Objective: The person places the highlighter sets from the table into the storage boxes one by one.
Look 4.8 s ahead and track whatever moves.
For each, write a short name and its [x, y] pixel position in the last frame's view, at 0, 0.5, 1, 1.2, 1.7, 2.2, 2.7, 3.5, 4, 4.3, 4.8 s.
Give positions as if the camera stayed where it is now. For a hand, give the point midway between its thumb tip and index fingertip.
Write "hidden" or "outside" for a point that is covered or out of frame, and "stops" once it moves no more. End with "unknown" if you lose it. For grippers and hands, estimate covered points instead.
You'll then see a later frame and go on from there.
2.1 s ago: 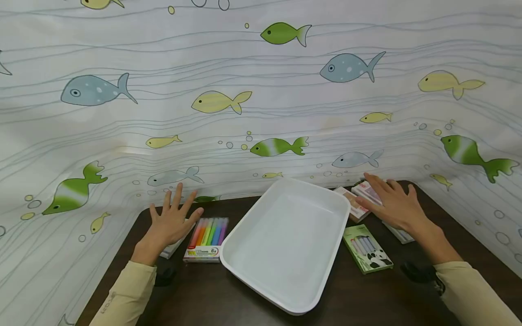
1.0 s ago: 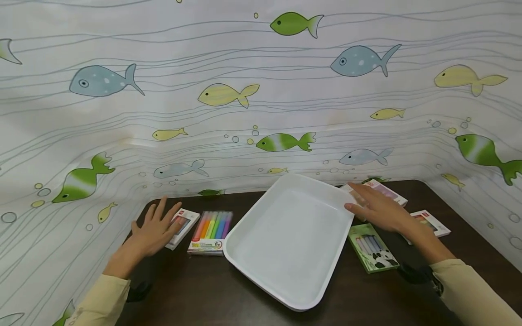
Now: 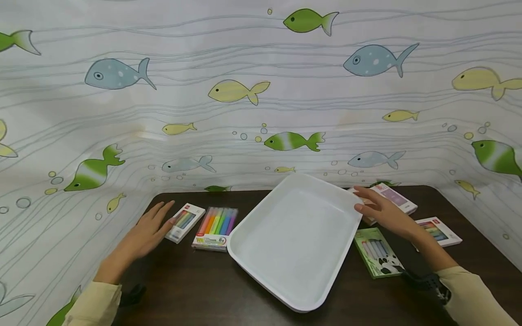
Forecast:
white box of pastel highlighters: [184, 222] [184, 222] [183, 223] [184, 222] [185, 223] [182, 221] [182, 221] [189, 211] [206, 208] [215, 207] [231, 208]
left hand: [168, 212] [168, 223] [165, 230] [165, 230] [167, 229] [164, 221] [163, 221] [170, 209] [186, 203] [193, 203] [210, 204]

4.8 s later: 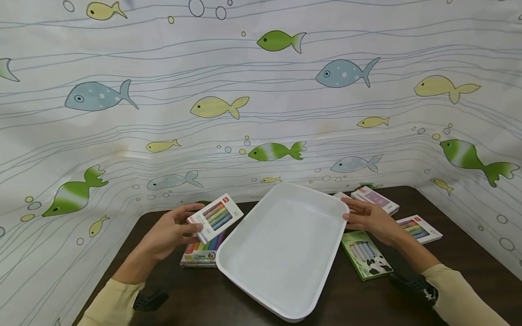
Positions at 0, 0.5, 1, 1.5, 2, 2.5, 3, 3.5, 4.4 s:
white box of pastel highlighters: [215, 217] [234, 219] [248, 232] [271, 248] [277, 261] [278, 274] stops
left hand: [196, 217] [218, 218] [232, 228] [255, 239] [260, 250] [266, 253] [266, 246] [263, 244] [236, 239]

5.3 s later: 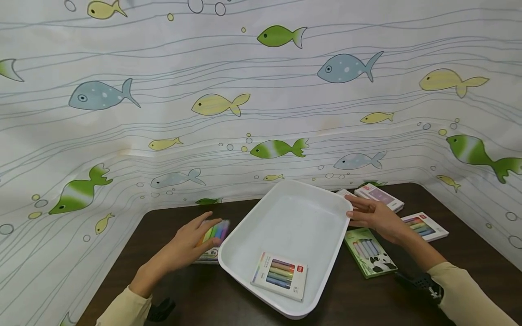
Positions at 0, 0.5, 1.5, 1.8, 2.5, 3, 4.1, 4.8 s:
left hand: [216, 233] [210, 230] [204, 233] [204, 235] [205, 237] [203, 245] [200, 237] [198, 235]

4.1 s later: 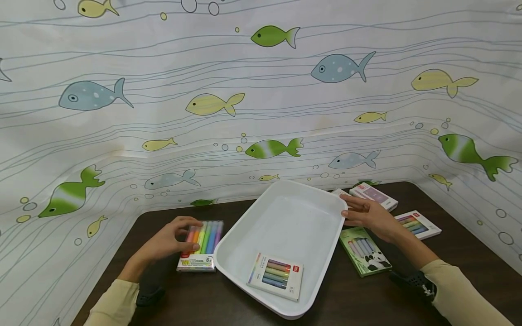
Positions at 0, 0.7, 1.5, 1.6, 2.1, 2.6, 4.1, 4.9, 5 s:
clear pack of neon highlighters: [201, 245] [199, 245] [194, 239] [193, 238] [189, 231] [189, 229] [197, 227] [211, 235] [214, 236]
left hand: [195, 238] [193, 236] [187, 230] [185, 228] [179, 222] [177, 217] [186, 215] [203, 224] [206, 224]

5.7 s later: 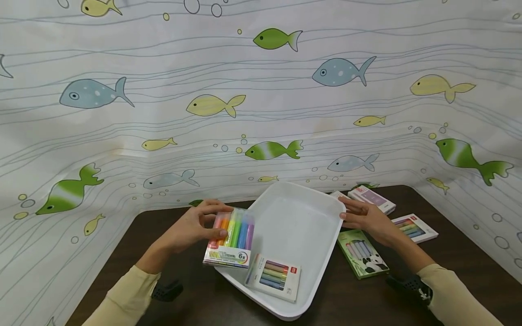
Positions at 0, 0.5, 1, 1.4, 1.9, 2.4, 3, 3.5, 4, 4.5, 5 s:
clear pack of neon highlighters: [230, 237] [242, 242] [253, 247] [257, 252] [264, 264] stops
left hand: [224, 223] [236, 225] [249, 230] [254, 234] [260, 232] [256, 227] [245, 219] [231, 211] [234, 217] [233, 222] [233, 222]

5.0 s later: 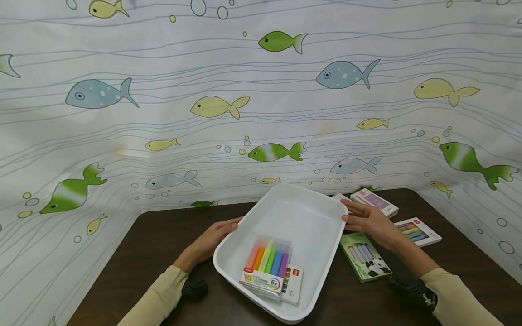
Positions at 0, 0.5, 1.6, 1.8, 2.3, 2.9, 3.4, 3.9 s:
right hand: [341, 210] [341, 210] [341, 211] [342, 209] [366, 199] [370, 203] [379, 204] [388, 208]

